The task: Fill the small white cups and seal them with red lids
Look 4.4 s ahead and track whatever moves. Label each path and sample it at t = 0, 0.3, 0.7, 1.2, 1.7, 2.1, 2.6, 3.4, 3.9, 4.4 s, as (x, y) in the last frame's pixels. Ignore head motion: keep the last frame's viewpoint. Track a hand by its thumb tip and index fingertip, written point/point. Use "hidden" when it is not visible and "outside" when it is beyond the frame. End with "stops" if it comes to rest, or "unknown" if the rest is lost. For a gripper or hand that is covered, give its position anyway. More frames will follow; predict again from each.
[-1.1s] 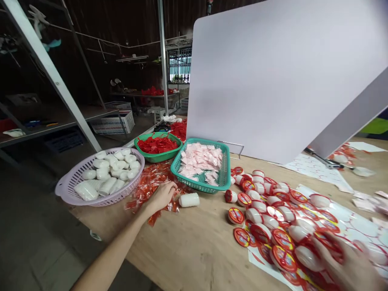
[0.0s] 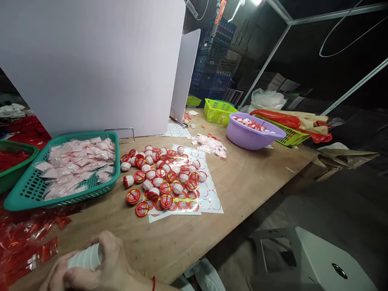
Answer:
stack of white cups: (86, 259) (103, 232) (101, 218) (75, 230) (75, 230) (75, 230) (45, 246) (93, 210) stops
small white cup: hidden (45, 285) outside outside outside outside outside outside hidden hidden
pink sachet: hidden hidden hidden hidden (53, 200) outside outside outside hidden hidden
right hand: (60, 287)/(87, 243) (101, 240)/(99, 226) (104, 223)/(104, 210) (65, 194)/(66, 194) (58, 192)/(59, 196) outside (47, 266)/(34, 264) (59, 247)/(52, 257) outside (60, 284)/outside

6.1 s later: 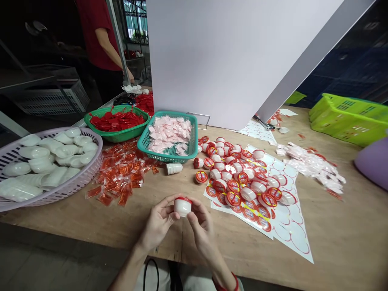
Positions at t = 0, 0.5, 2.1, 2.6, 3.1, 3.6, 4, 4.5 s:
small white cup: (182, 207) (188, 211) (178, 211) (175, 214) (185, 212) (222, 219) hidden hidden
red lid: (183, 200) (187, 204) (179, 208) (177, 216) (187, 208) (221, 217) hidden hidden
left hand: (182, 212)/(183, 195) (186, 206)/(185, 203) (173, 204)/(176, 204) unknown
right hand: (190, 211)/(186, 200) (193, 217)/(191, 202) (175, 214)/(178, 206) (164, 216)/(173, 210) (179, 214)/(181, 204) (228, 213)/(221, 210) (252, 203)/(256, 191) (257, 205)/(258, 193)

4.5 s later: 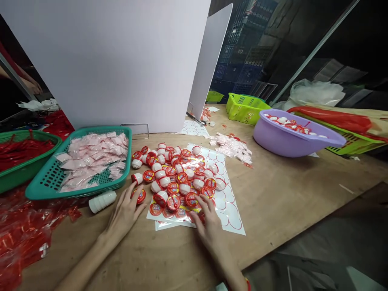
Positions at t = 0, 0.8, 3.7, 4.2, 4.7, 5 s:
left hand: (143, 199)/(144, 185) (158, 263)/(165, 248) unknown
right hand: (195, 209)/(194, 196) outside unknown

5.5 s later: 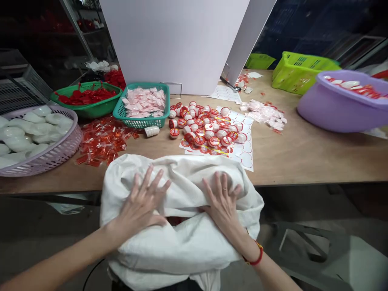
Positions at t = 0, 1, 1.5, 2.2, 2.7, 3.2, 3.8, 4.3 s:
white woven sack: (181, 218) (176, 243) (177, 241) (182, 180) stops
handful of red-lidded cups: hidden hidden hidden hidden hidden (184, 138) (159, 163) (157, 219)
handful of red-lidded cups: hidden hidden hidden hidden hidden (206, 138) (208, 133) (192, 178)
left hand: (171, 197)/(174, 173) (160, 263)/(165, 257) (162, 197)/(159, 204) (168, 140)/(170, 129) (188, 135)/(193, 130) (186, 142)/(188, 132) (165, 161)/(168, 161) (161, 228)/(164, 210)
right hand: (203, 198)/(197, 180) (206, 198)/(199, 195) outside (191, 140)/(198, 125) (195, 141)/(201, 130) (197, 143)/(201, 135) (196, 140)/(199, 132) (187, 177)/(181, 167)

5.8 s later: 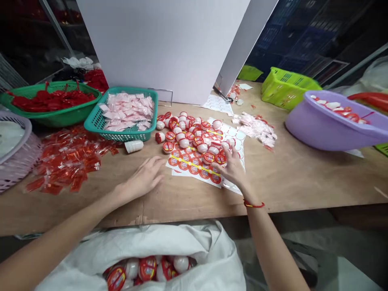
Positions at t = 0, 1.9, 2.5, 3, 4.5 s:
right hand: (211, 162)/(220, 146) (204, 166)/(210, 152) (205, 156)/(212, 145) (200, 152)/(207, 143) (218, 164)/(221, 149)

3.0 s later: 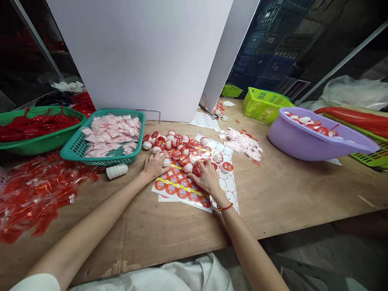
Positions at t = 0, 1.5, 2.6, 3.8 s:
handful of red-lidded cups: hidden hidden (195, 168) outside
right hand: (189, 172)/(196, 162) (206, 188)/(209, 170) (198, 171)/(200, 166) outside

